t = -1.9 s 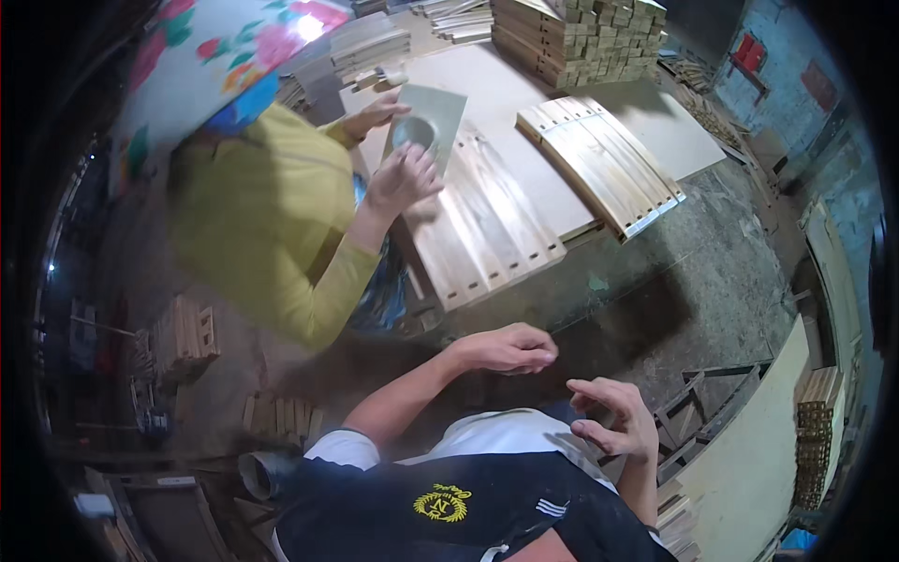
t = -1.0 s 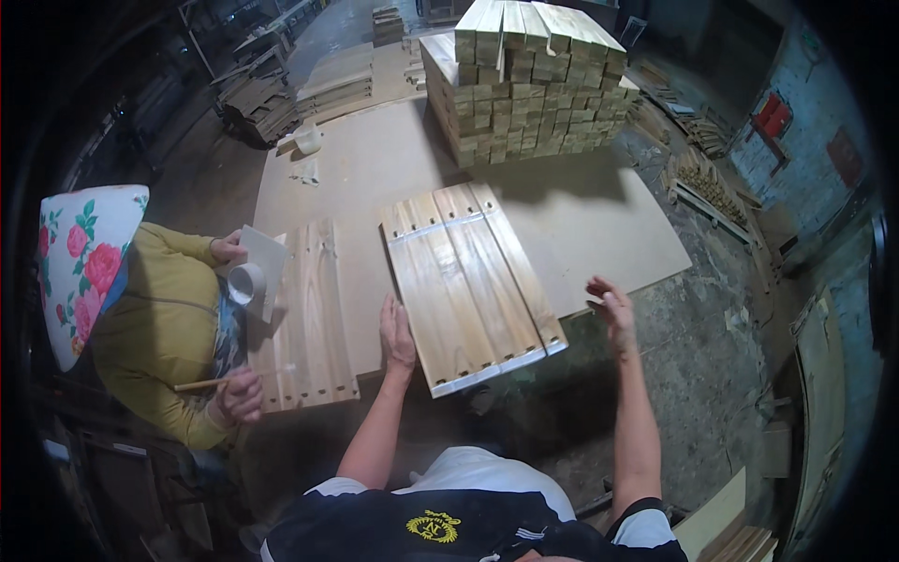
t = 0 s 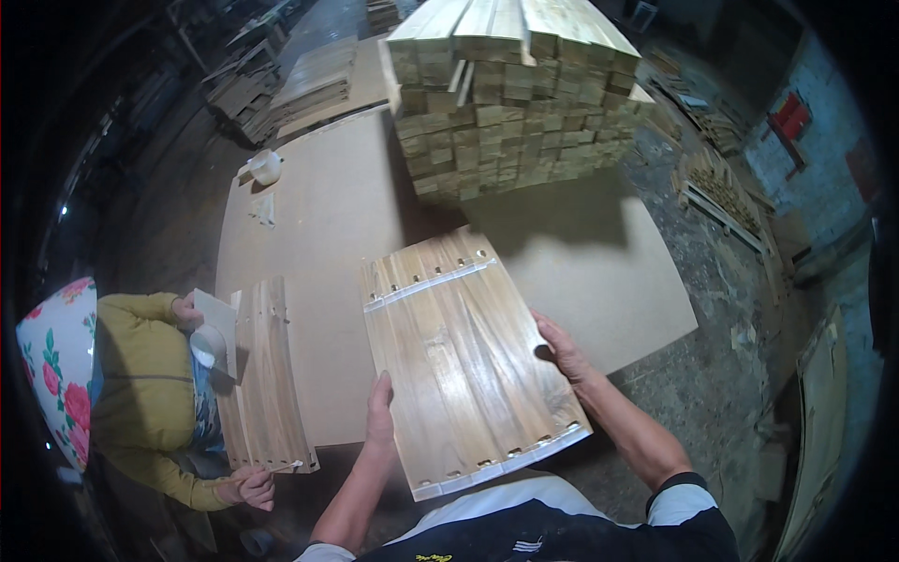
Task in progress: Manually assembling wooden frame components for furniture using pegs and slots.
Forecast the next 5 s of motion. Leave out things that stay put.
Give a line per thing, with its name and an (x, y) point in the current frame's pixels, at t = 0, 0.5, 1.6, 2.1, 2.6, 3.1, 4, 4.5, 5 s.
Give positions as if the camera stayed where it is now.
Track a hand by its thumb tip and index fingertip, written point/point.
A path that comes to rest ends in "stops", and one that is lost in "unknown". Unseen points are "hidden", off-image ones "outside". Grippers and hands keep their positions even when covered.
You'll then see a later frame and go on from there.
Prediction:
long slotted wooden rail: (523, 344) (600, 444) outside outside outside (581, 549) outside stops
long slotted wooden rail: (500, 351) (591, 434) outside outside outside outside stops
long slotted wooden rail: (476, 358) (563, 409) outside outside stops
long slotted wooden rail: (452, 365) (553, 397) outside outside stops
long slotted wooden rail: (428, 372) (548, 387) outside outside stops
long slotted wooden rail: (405, 379) (539, 375) outside outside stops
left hand: (385, 372)/(411, 362) (518, 332)/(520, 328) outside outside (673, 551)/(662, 549) (683, 498)/(672, 495) (581, 554)/outside (584, 560)/outside outside
right hand: (536, 322)/(522, 311) (622, 430)/(606, 414) outside outside/(591, 555) outside outside outside outside outside

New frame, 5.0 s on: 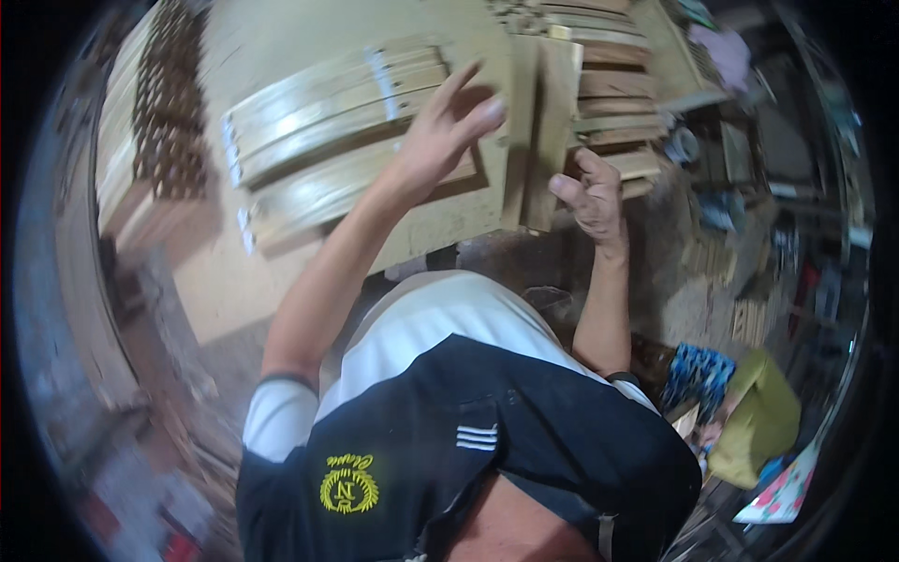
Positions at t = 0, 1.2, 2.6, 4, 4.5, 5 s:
long slotted wooden rail: (337, 180) (337, 180) (337, 180) (337, 180) (337, 180) (289, 160)
pair of short tenoned wooden slats: (539, 133) (415, 148) (417, 162) stops
thick tenoned wooden post: hidden hidden (152, 297) (202, 244) (197, 257) (197, 257)
left hand: (500, 104)/(486, 72) (437, 171)/(395, 132) (205, 254)/(167, 248) (284, 219)/(252, 209) (229, 246)/(224, 228) (177, 228)/(199, 199)
right hand: (553, 179)/(551, 168) (449, 179)/(443, 161) (199, 234)/(216, 246) (231, 256)/(215, 221) (448, 199)/(451, 185) (514, 86)/(504, 79)

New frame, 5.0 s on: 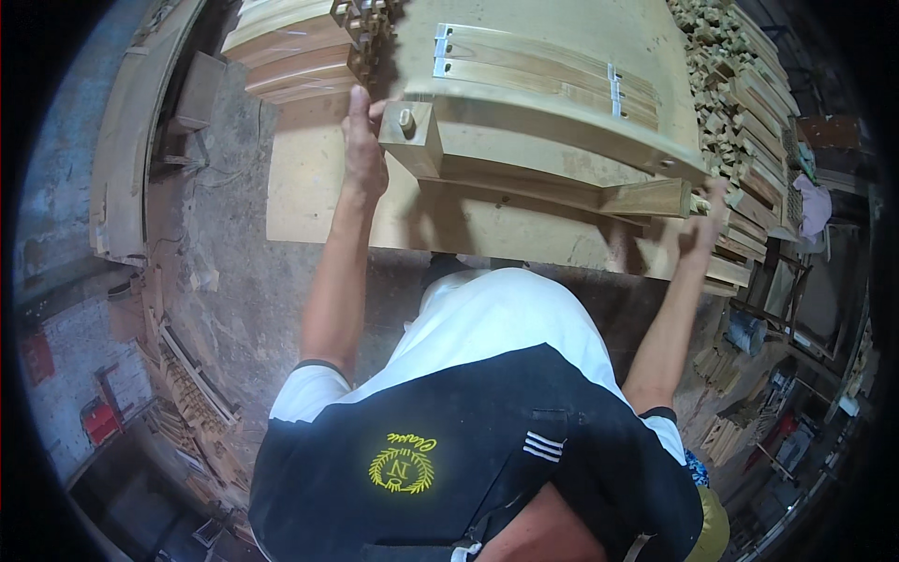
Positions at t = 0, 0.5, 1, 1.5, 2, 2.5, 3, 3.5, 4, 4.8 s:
long slotted wooden rail: (523, 178) (523, 178) (523, 178) (523, 178) (523, 178) (565, 195) (572, 75) (569, 8) hidden hidden
long slotted wooden rail: (555, 122) (568, 127) (592, 155) (616, 155) (643, 160) (612, 154) (662, 147) (558, 9) outside hidden
long slotted wooden rail: (541, 87) (541, 87) (541, 87) (541, 87) (541, 87) (541, 87) (541, 87) (541, 87) (548, 118) (557, 165)
long slotted wooden rail: (541, 72) (541, 72) (541, 72) (541, 72) (541, 72) (541, 72) (541, 72) (541, 72) (548, 97) (556, 129)
thick tenoned wooden post: (414, 140) (414, 140) hidden hidden hidden (460, 171) (465, 29) outside hidden hidden
left hand: (363, 95)/(393, 83) (367, 89)/(387, 62) (365, 137)/(368, 89) (628, 194)/(632, 60) (641, 195)/(615, 152) (661, 157)/(581, 98) (718, 165)/(620, 88) (567, 9)/outside (420, 62)/(411, 65) (398, 78)/(394, 81)
right hand: (716, 185)/(702, 170) (771, 217)/(766, 200) (763, 220)/(756, 202) (732, 223)/(732, 198) (630, 193)/(659, 170) (629, 201)/(639, 177) (663, 170)/(707, 139) (667, 178)/(675, 176) (636, 131)/(647, 137) (654, 137)/(666, 136)

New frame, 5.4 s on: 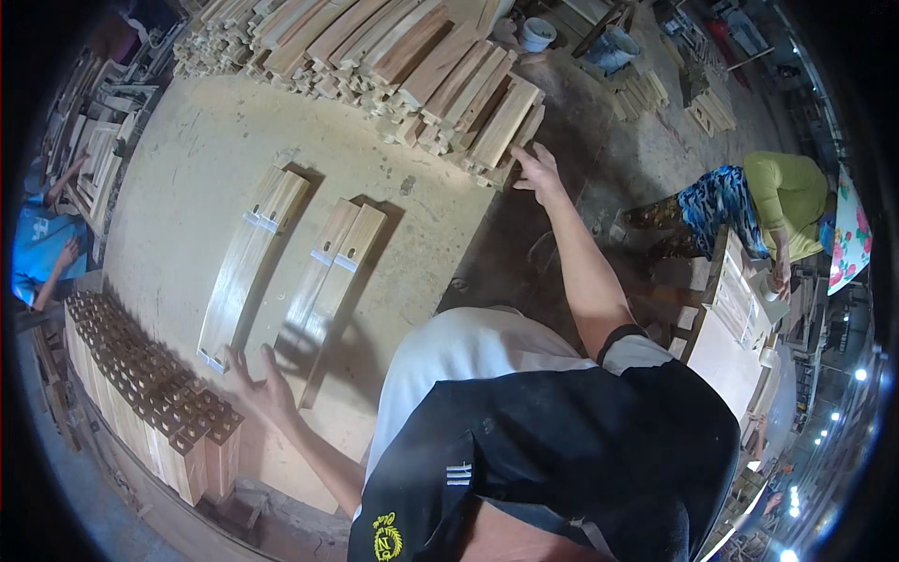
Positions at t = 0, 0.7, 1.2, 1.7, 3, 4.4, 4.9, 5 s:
pair of short tenoned wooden slats: (508, 126) (582, 172) (498, 207) (346, 254) (326, 261) stops
thick tenoned wooden post: hidden hidden hidden hidden hidden (274, 453) (227, 433) (233, 423)
left hand: (264, 352)/(227, 349) (397, 292)/(360, 261) (504, 255)/(468, 184) (374, 262)/(339, 237) (229, 377)/(221, 416) (269, 459)/(275, 443) (224, 447)/(200, 430) (211, 431)/(194, 417)
right hand: (511, 146)/(533, 146) (584, 170)/(550, 174) (505, 185)/(471, 206) (395, 224)/(379, 273) (468, 279)/(458, 274) (300, 434)/(279, 431) (273, 423)/(248, 409) (278, 411)/(250, 396)

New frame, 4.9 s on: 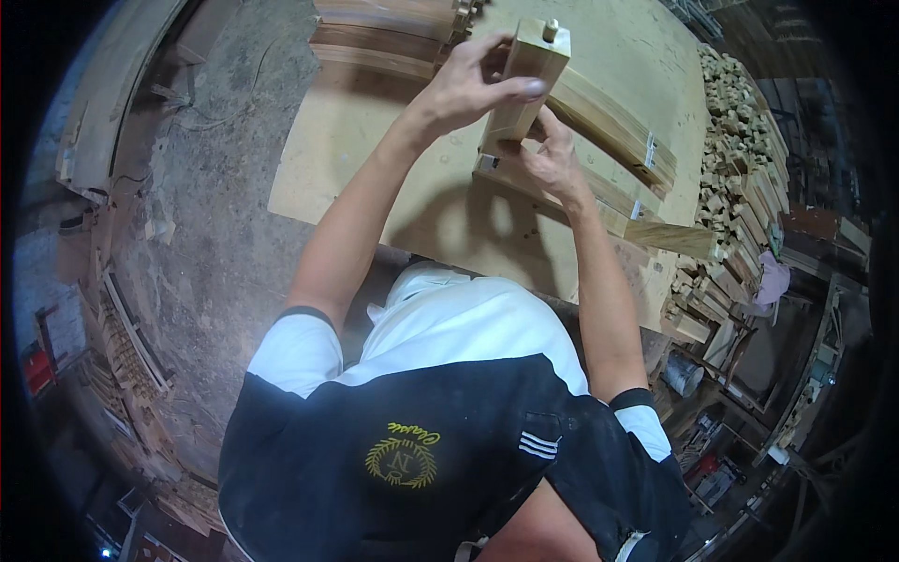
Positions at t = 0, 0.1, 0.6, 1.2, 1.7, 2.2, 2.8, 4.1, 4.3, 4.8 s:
long slotted wooden rail: (597, 211) (597, 211) (597, 211) (597, 211) (597, 211) (597, 211) (597, 211) (612, 17) (615, 11) outside
long slotted wooden rail: (604, 191) (604, 191) (604, 191) (604, 191) (645, 149) (656, 183) (644, 178) (618, 59) (630, 35) (630, 35)
long slotted wooden rail: (607, 129) (607, 129) (607, 129) (607, 129) (607, 129) (607, 129) (607, 129) (607, 129) (607, 129) (579, 144)
long slotted wooden rail: (615, 112) (615, 112) (615, 112) (615, 112) (615, 112) (615, 112) (615, 112) (615, 112) (615, 112) (593, 126)
pair of short tenoned wooden slats: (670, 237) (670, 237) (670, 237) (670, 237) (670, 237) (670, 237) (670, 237) (660, 62) (669, 37) (669, 37)
thick tenoned wooden post: (523, 87) (528, 99) (553, 142) (522, 152) (522, 152) (522, 152) (522, 152) outside outside outside
left hand: (536, 87)/(531, 48) (563, 79)/(551, 49) (572, 148)/(560, 107) (477, 98)/(469, 126) (509, 60)/(537, 72) (534, 79)/(551, 68) (683, 126)/(672, 74) (609, 50)/(614, 30) (642, 60)/(651, 16) (524, 84)/(505, 75)
right hand: (500, 146)/(504, 110) (502, 150)/(513, 114) (507, 174)/(511, 157) (671, 265)/(670, 256) (748, 248)/(731, 230) (749, 252)/(752, 244) (737, 241)/(736, 238) (704, 216)/(699, 212) (666, 188)/(671, 190) (654, 179)/(654, 190)

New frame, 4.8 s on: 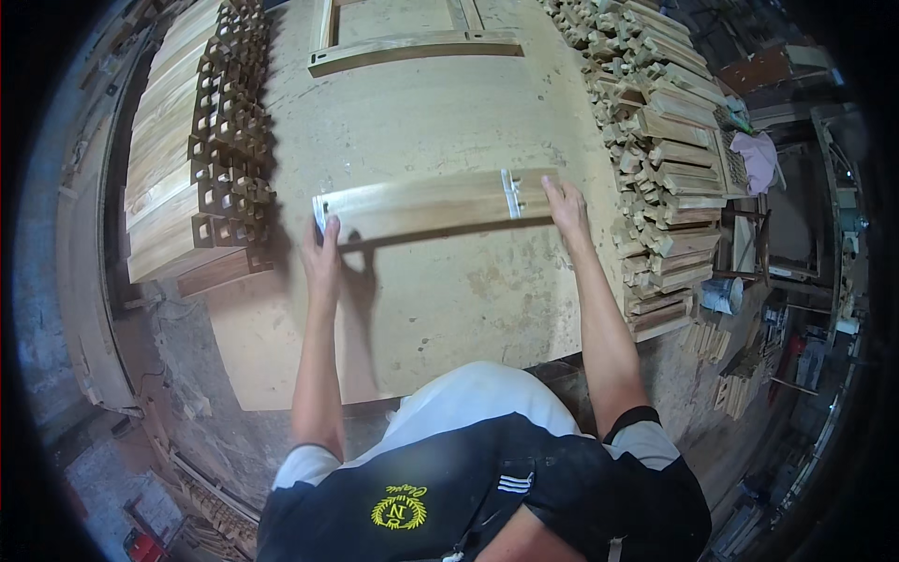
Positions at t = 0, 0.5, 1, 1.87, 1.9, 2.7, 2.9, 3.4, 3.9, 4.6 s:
long slotted wooden rail: (394, 13) outside stops
long slotted wooden rail: (435, 215) (443, 250) stops
long slotted wooden rail: (433, 191) (442, 201) (421, 244) stops
pair of short tenoned wooden slats: hidden hidden (656, 316) (627, 314) (616, 301) (537, 226) (551, 212) (547, 241) stops
thick tenoned wooden post: hidden hidden hidden hidden hidden hidden hidden (217, 276) (261, 329) (319, 234)
left hand: (332, 220)/(323, 210) (278, 223)/(271, 206) (396, 245)/(381, 182) (654, 305)/(632, 275) (665, 289)/(644, 264) (575, 222)/(553, 216) (584, 224)/(558, 203) (244, 249)/(235, 264) (329, 336)/(302, 333) (261, 288)/(255, 265)
right hand: (544, 182)/(560, 184) (553, 177)/(564, 168) (656, 312)/(663, 325) (674, 335)/(632, 309) (662, 313)/(623, 291) (540, 247)/(539, 234) (540, 242)/(538, 221) (558, 305)/(561, 285) (377, 344)/(366, 298) (338, 265)/(332, 229)

